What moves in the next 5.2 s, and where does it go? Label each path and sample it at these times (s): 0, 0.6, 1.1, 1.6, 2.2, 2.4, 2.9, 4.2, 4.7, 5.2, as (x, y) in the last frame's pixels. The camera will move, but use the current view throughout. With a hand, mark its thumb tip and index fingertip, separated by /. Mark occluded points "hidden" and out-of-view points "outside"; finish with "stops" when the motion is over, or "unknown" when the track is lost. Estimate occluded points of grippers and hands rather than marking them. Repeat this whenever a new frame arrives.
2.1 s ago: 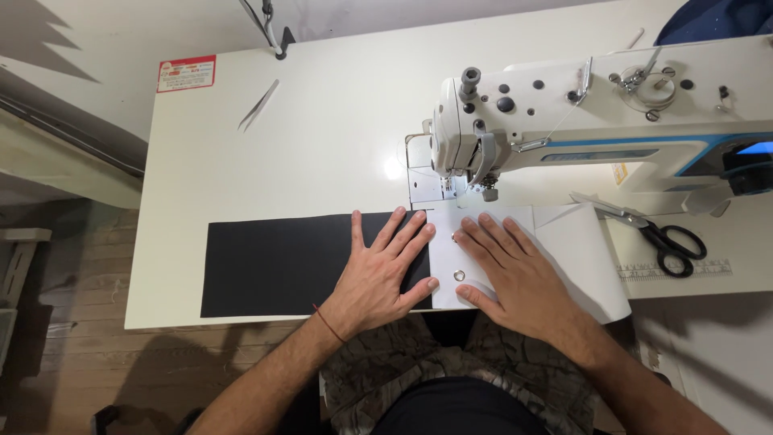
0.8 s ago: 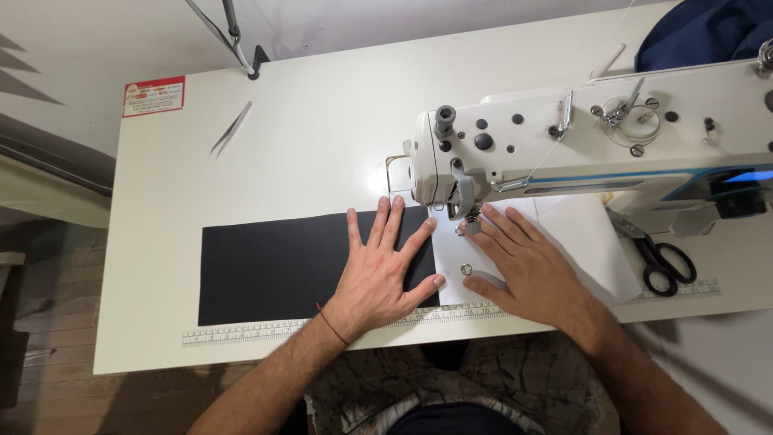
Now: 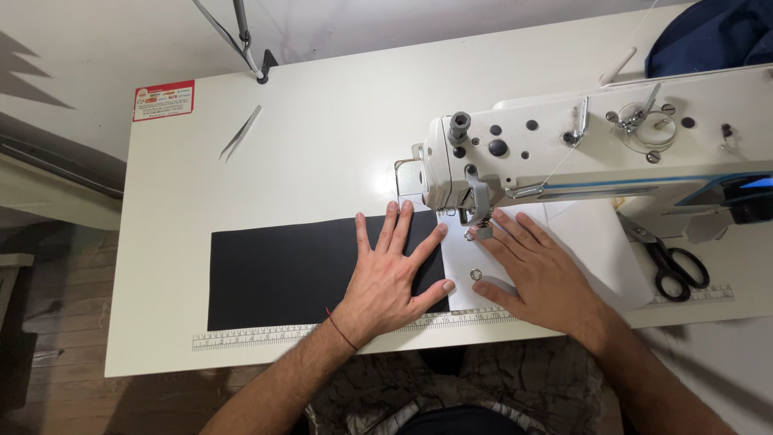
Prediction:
black and white fabric strip with eyelets: (437, 261) (437, 265) (436, 266) (435, 266) (434, 262) (433, 261) (433, 260) (432, 237) (430, 232) (429, 226)
left hand: (453, 286)/(445, 227) (452, 289)/(447, 229) (452, 290)/(447, 230) (452, 290)/(447, 230) (451, 285)/(446, 225) (451, 285)/(446, 225) (453, 287)/(448, 226) (452, 267)/(431, 199) (448, 257)/(423, 193) (448, 258)/(422, 195)
right hand: (470, 288)/(478, 242) (584, 267)/(605, 232) (644, 288)/(672, 246) (652, 309)/(672, 251) (647, 303)/(670, 249) (654, 278)/(657, 254) (628, 305)/(661, 271) (469, 297)/(495, 222) (608, 271)/(635, 227) (615, 280)/(658, 230)

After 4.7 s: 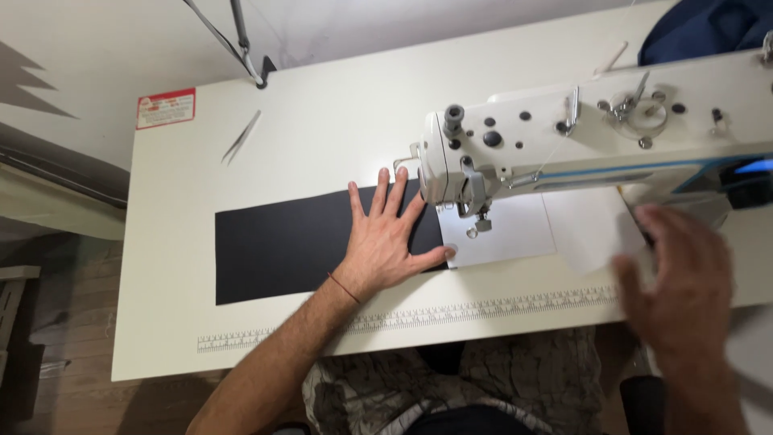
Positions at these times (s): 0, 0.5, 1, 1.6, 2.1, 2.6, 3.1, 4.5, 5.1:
black and white fabric strip with eyelets: (432, 226) (431, 221) (432, 227) (434, 217) (433, 208) (432, 200) (427, 186) (425, 179) (418, 170)
left hand: (451, 250)/(424, 189) (451, 251)/(424, 190) (451, 256)/(427, 202) (452, 245)/(430, 185) (452, 237)/(427, 186) (451, 234)/(431, 164) (447, 225)/(428, 152) (443, 229)/(421, 142) (436, 227)/(428, 165)
right hand: (611, 257)/(636, 213) (619, 266)/(660, 216) (619, 263)/(664, 218) (470, 299)/(494, 221) (476, 289)/(499, 212) (470, 280)/(495, 211) (504, 286)/(516, 220) (640, 262)/(681, 219) (651, 256)/(659, 227)

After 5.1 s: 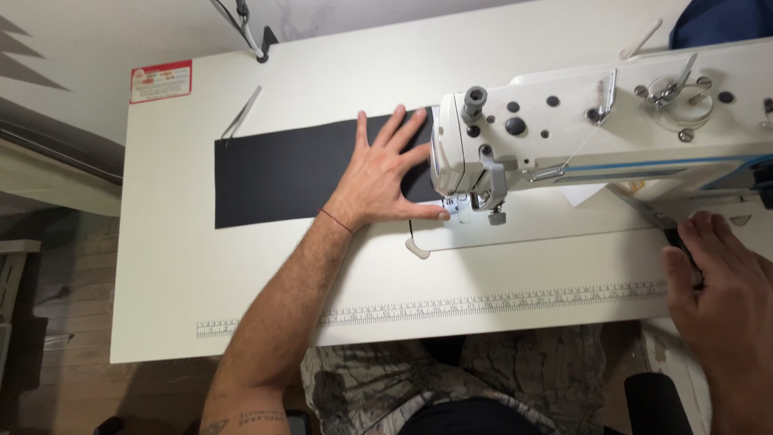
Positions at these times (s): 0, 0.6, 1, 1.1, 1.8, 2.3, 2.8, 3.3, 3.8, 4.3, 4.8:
black and white fabric strip with eyelets: (430, 155) (433, 166) (435, 158) (434, 155) (433, 153) (431, 149) (410, 153) (384, 164) (371, 195) (362, 196) (360, 216)
black-handled scissors: (665, 224) (665, 224) (665, 224) (665, 224) (665, 224) (675, 230) (676, 224) (670, 228) (649, 260) (522, 314) (461, 277)
left hand: (447, 215)/(440, 150) (426, 196)/(442, 169) (423, 193)/(439, 160) (422, 194)/(438, 160) (431, 176)/(442, 158) (428, 168)/(437, 143) (418, 166)/(420, 136) (410, 178)/(387, 148) (390, 193)/(350, 181) (374, 194)/(314, 189) (373, 216)/(302, 204)
right hand: (673, 255)/(684, 225) (651, 272)/(718, 227) (672, 260)/(720, 228) (677, 261)/(722, 225) (652, 278)/(674, 269) (697, 274)/(716, 261) (701, 281)/(719, 250) (688, 284)/(703, 251) (664, 318)/(661, 295) (523, 359)/(524, 366) (463, 265)/(454, 303)

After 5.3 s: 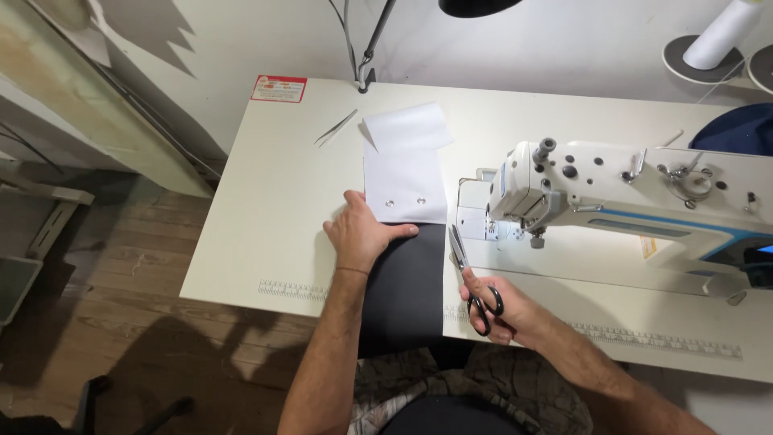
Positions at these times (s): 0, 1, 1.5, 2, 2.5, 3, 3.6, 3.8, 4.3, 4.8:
black and white fabric strip with eyelets: (405, 230) (405, 221) (405, 222) (398, 224) (397, 233) (386, 234) (388, 235) (387, 235) (389, 235) (382, 241)
black-handled scissors: (465, 268) (464, 256) (465, 260) (484, 279) (413, 247) (393, 260) (362, 256) (362, 256) (363, 259) (420, 261)
left hand: (417, 232)/(362, 200) (414, 230)/(383, 220) (415, 229)/(383, 220) (380, 216)/(364, 200) (348, 220)/(350, 224) (335, 223)/(337, 225) (336, 225)/(339, 225) (335, 225)/(340, 225) (335, 225)/(338, 226) (258, 217)/(226, 186)
right hand: (462, 266)/(460, 300) (465, 263)/(466, 292) (455, 270)/(465, 297) (471, 315)/(478, 311) (398, 278)/(402, 279) (403, 266)/(397, 295) (374, 247)/(377, 292) (375, 251)/(378, 296) (370, 261)/(376, 297) (403, 301)/(408, 292)

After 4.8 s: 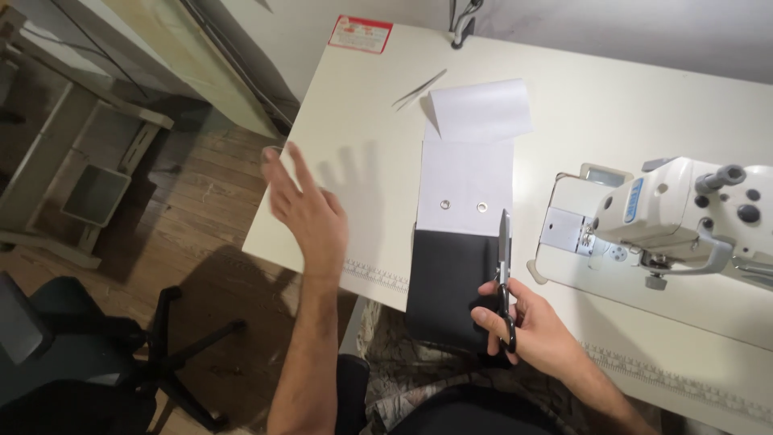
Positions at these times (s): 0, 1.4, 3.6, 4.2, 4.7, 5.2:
black and white fabric strip with eyelets: (460, 238) (492, 163) (493, 157) (493, 157) (493, 157) (494, 145)
black-handled scissors: (502, 273) (680, 342) stops
plain white fabric panel: hidden hidden (316, 295) hidden hidden (227, 322)
right hand: (475, 312)/(480, 300) (474, 340)/(479, 303) unknown

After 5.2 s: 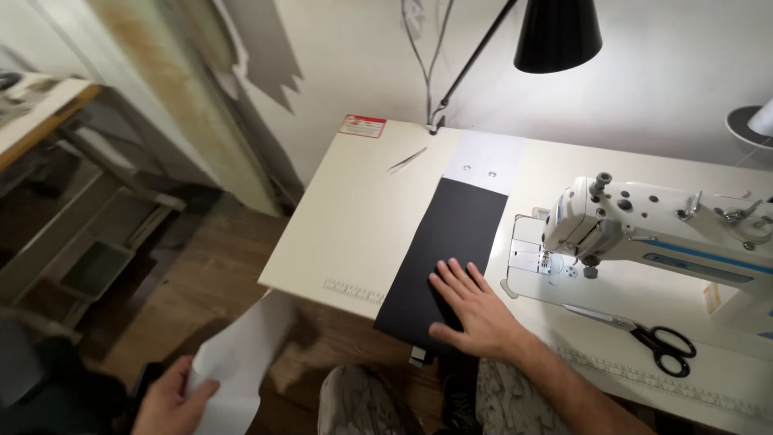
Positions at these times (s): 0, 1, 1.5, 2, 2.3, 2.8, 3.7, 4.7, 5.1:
plain white fabric panel: (236, 362) hidden hidden hidden (437, 400) (409, 365) outside (440, 249) (448, 274)

